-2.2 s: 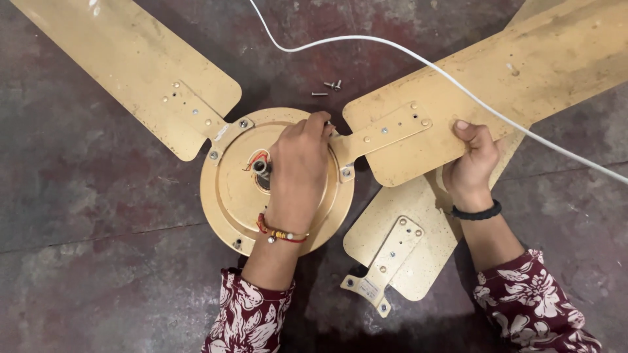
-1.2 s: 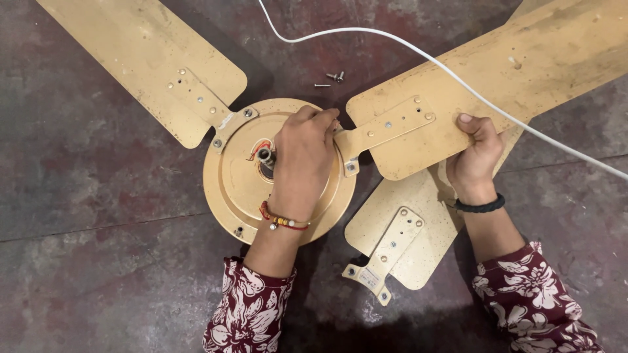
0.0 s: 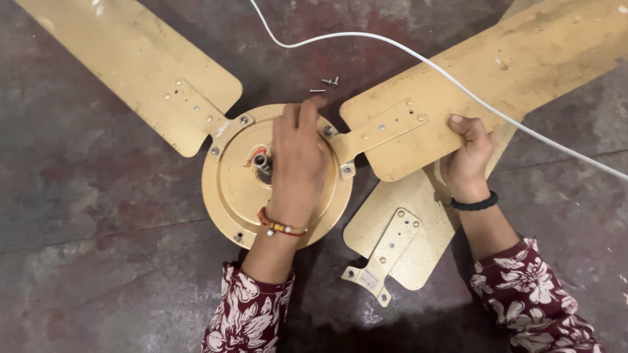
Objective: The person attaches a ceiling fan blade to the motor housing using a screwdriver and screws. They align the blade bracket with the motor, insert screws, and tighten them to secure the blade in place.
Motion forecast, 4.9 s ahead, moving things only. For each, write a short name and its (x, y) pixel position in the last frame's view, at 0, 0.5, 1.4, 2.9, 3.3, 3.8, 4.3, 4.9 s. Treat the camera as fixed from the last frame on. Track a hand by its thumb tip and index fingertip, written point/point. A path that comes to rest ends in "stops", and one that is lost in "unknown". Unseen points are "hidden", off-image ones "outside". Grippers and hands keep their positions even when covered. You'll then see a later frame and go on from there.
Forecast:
gold fan blade with bracket: (491, 76) (489, 75) (487, 74) (485, 67) (484, 66) (481, 64) (482, 63) (488, 65)
left hand: (307, 130)/(322, 99) (333, 126)/(329, 119) (324, 128)/(320, 98) (341, 116)/(320, 114) (333, 117)/(322, 100) (328, 116)/(322, 94) (324, 126)/(327, 76) (399, 168)/(412, 167)
right hand: (459, 120)/(463, 97) (455, 118)/(468, 91) (454, 117)/(461, 94) (452, 112)/(458, 86) (450, 109)/(458, 84) (449, 109)/(453, 85) (451, 104)/(448, 85) (456, 109)/(462, 82)

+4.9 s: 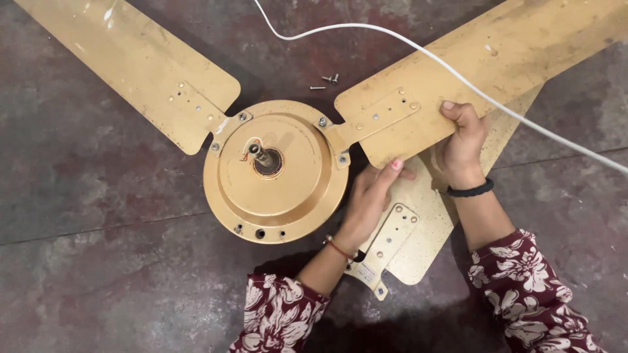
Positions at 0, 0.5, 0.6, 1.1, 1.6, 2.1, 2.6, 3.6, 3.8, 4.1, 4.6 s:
gold fan blade with bracket: (481, 62) (468, 63) (464, 63) (463, 68) (476, 67) (482, 68) (480, 67) (482, 66) (487, 63) (482, 66) (489, 62)
black-handled screwdriver: hidden hidden hidden (444, 205) (359, 97) (335, 88) (335, 96) (333, 90) (333, 101) (327, 100) (339, 104)
small silver screw: hidden (389, 180) (387, 180) (391, 181) (401, 184) (405, 184) stops
left hand: (395, 163)/(407, 163) (392, 147)/(413, 141) (395, 151)/(415, 144) (397, 159)/(426, 152) (407, 161)/(406, 186) (410, 166)/(417, 182) (405, 163)/(413, 176) (405, 163)/(414, 177) (406, 161)/(414, 175) stops
right hand: (450, 106)/(457, 80) (441, 101)/(437, 86) (443, 101)/(433, 86) (449, 220)/(442, 203) (375, 90)/(371, 75) (340, 77)/(342, 35) (329, 90)/(343, 48) (332, 98)/(329, 60) (339, 87)/(338, 52) (346, 94)/(331, 64) (342, 90)/(351, 54)

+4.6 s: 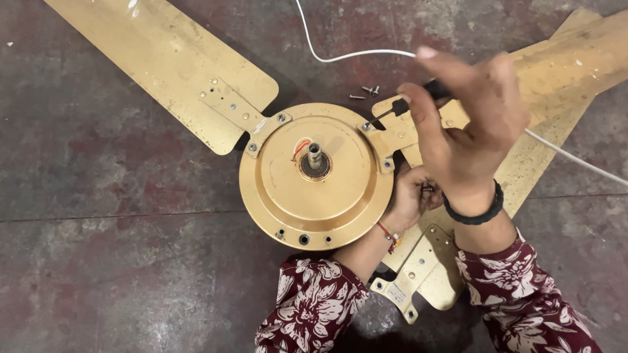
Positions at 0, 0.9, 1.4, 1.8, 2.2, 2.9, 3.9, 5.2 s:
gold fan blade with bracket: (526, 83) (523, 85) (523, 85) (512, 87) (532, 78) (525, 82) (525, 85) (535, 83)
black-handled screwdriver: (403, 104) (406, 94) (403, 95) (391, 108) (413, 101) (403, 102) (397, 107) (396, 110)
left hand: (432, 170)/(442, 183) (433, 170)/(446, 181) (434, 166)/(448, 178) (423, 149)/(440, 163) (432, 168)/(444, 176) (431, 162)/(433, 179) (435, 165)/(438, 181) (435, 168)/(437, 185)
right hand: (407, 91)/(427, 56) (401, 97)/(412, 56) (435, 93)/(408, 64) (413, 108)/(387, 81) (406, 98)/(419, 68) (410, 101)/(414, 59) (394, 109)/(394, 79) (390, 110)/(399, 78)

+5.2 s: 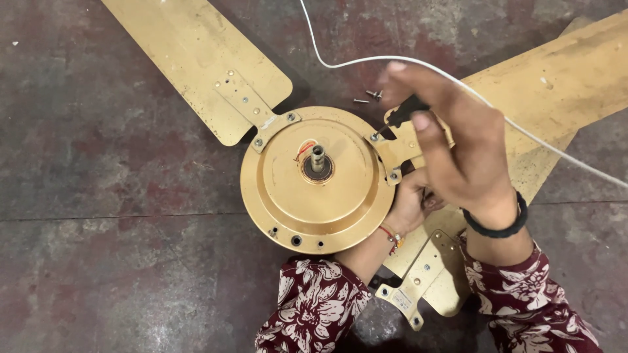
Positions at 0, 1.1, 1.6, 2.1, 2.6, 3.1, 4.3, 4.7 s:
gold fan blade with bracket: (534, 92) (528, 97) (527, 98) (527, 100) (526, 100) (527, 101) (523, 101) (521, 99)
black-handled screwdriver: (402, 113) (414, 103) (411, 102) (414, 98) (410, 108) (409, 108) (404, 105) (401, 104)
left hand: (435, 174)/(437, 190) (437, 171)/(443, 185) (436, 172)/(441, 188) (437, 173)/(443, 187) (438, 173)/(440, 189) (437, 171)/(444, 184) (438, 164)/(447, 172) (440, 168)/(443, 184)
right hand: (396, 113)/(407, 82) (411, 99)/(438, 50) (409, 102)/(433, 47) (416, 94)/(438, 51) (407, 105)/(422, 56) (389, 118)/(419, 67) (396, 107)/(416, 73) (409, 102)/(420, 54)

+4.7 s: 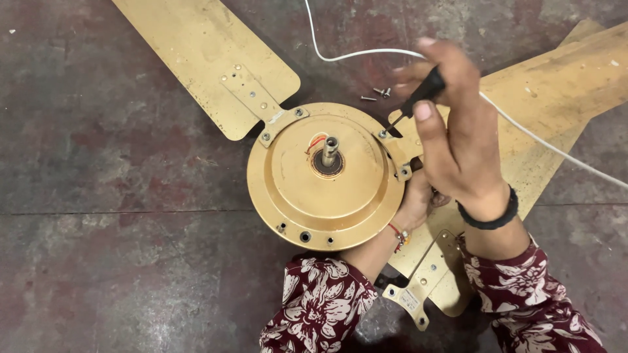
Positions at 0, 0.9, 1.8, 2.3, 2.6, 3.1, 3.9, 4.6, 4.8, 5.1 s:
gold fan blade with bracket: (525, 100) (526, 98) (513, 88) (510, 111) (516, 126) (510, 125) (515, 121) stops
round gold fan motor housing with attached blade: (326, 176) (326, 176) (326, 176) (331, 165) stops
black-handled screwdriver: (412, 104) (443, 86) (464, 187) (446, 208) (431, 218) (436, 214) (436, 210) (442, 206) (444, 206) (447, 204)
small silver screw: (384, 134) (385, 133) (391, 122) stops
left hand: (442, 168)/(444, 184) (446, 168)/(454, 177) (431, 189)/(420, 167) (393, 216)/(402, 201) (383, 207)/(392, 190) (372, 189)/(392, 162) (387, 165)/(396, 148) (397, 162)/(401, 151) stops
right hand: (419, 102)/(433, 54) (435, 70)/(490, 45) (483, 155)/(465, 171) (445, 164)/(420, 170) (438, 173)/(411, 180) (440, 173)/(412, 174) (441, 172)/(414, 180) (442, 171)/(422, 185) (442, 171)/(415, 182) (442, 168)/(416, 180)

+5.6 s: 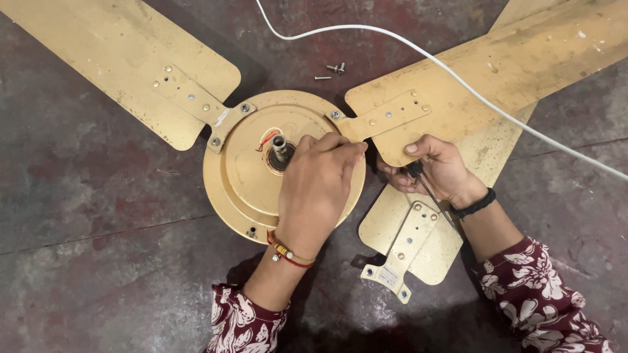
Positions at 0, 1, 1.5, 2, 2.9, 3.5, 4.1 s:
gold fan blade with bracket: (486, 78) (481, 63) (477, 54) (479, 59) (478, 58) (478, 58) (477, 51)
left hand: (355, 157)/(362, 146) (352, 148)/(351, 127) (350, 156)/(357, 137) (366, 147)/(352, 142) (356, 150)/(355, 138) (362, 147)/(348, 138) (367, 147)/(352, 133)
right hand: (414, 145)/(384, 158) (392, 137)/(383, 151) (392, 136)/(382, 145) (396, 137)/(384, 142) (393, 136)/(379, 141) (394, 137)/(380, 143) (395, 132)/(385, 137)

